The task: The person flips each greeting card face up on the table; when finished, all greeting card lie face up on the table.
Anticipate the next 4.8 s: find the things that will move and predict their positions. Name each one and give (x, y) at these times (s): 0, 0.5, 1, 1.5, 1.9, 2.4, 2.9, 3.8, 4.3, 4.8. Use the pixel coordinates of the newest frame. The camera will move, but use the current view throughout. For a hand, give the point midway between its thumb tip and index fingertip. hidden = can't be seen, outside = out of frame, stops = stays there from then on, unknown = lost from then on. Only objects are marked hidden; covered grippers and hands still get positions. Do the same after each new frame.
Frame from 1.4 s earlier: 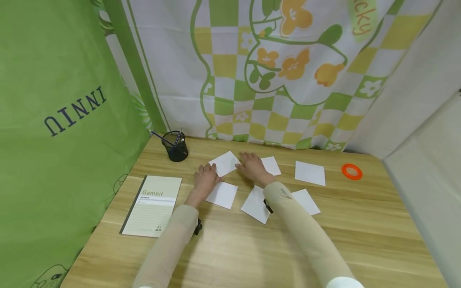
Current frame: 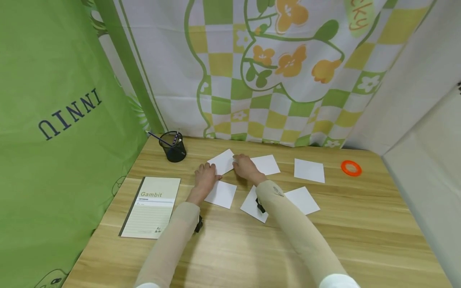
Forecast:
left hand: (221, 173) (220, 173) (219, 172) (216, 174) (214, 169) (213, 163) stops

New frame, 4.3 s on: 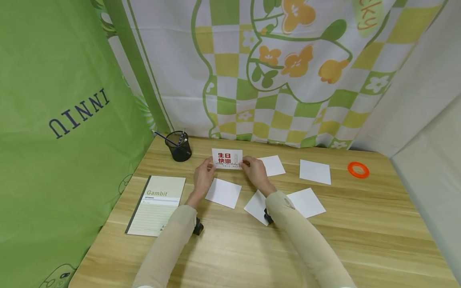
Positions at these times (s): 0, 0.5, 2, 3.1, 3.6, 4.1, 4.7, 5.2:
left hand: (218, 162) (218, 161) (220, 162) (220, 164) (219, 164) (218, 165) (241, 164) (257, 166)
right hand: (243, 162) (245, 160) (245, 163) (243, 166) (243, 167) (244, 168) (270, 156) (285, 157)

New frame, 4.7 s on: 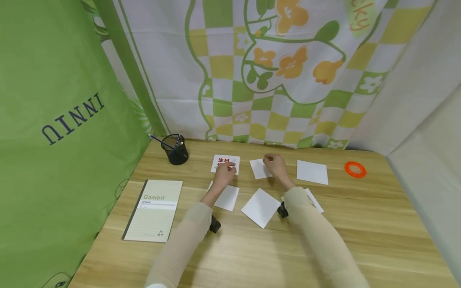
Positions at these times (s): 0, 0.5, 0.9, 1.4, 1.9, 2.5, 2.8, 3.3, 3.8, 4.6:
peach greeting card with white back: (262, 168) (265, 167) (266, 167) (266, 167) (267, 168) (267, 166) (268, 165) (268, 165) (266, 162) (265, 159)
left hand: (238, 166) (254, 168) (259, 169) (259, 169) (257, 171) (258, 169) (258, 166) (259, 163) (256, 160) (254, 164)
right hand: (267, 157) (282, 158) (281, 159) (281, 159) (283, 163) stops

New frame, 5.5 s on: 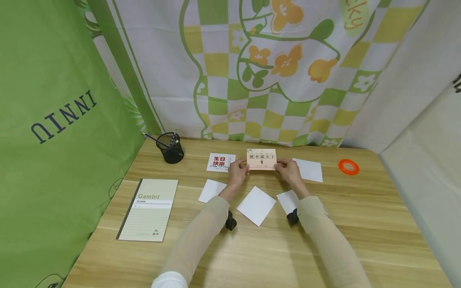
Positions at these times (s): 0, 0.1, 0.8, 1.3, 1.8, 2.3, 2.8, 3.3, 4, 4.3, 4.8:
left hand: (251, 162) (251, 163) (252, 166) (250, 167) (250, 171) (250, 173) (256, 164) (273, 164) (290, 169) (295, 172) (296, 176)
right hand: (278, 163) (278, 163) (278, 165) (276, 167) (275, 169) (276, 170) (282, 164) (298, 161) (318, 163) stops

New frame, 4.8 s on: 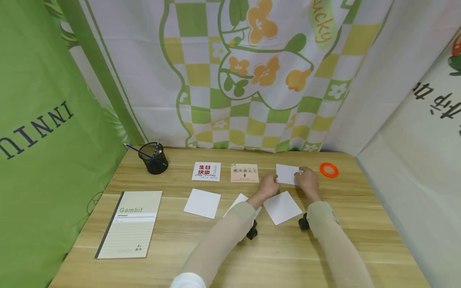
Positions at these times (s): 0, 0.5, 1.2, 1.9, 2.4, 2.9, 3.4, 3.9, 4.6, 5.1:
left hand: (280, 180) (280, 179) (276, 180) (272, 176) (275, 174) (276, 171) (276, 169) (274, 170) (273, 174) (272, 170)

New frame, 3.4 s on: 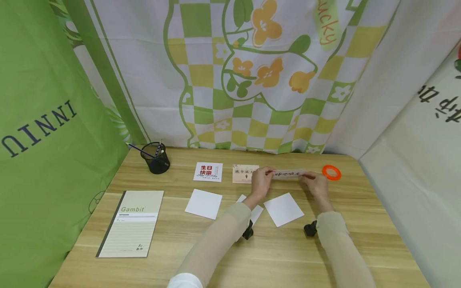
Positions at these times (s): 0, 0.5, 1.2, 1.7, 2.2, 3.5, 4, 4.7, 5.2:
left hand: (278, 170) (277, 171) (275, 175) (274, 171) (276, 173) (277, 179) (279, 184) (276, 186) (277, 214)
right hand: (303, 175) (303, 175) (304, 174) (303, 175) (303, 177) (303, 178) (303, 179) (305, 181) (297, 184)

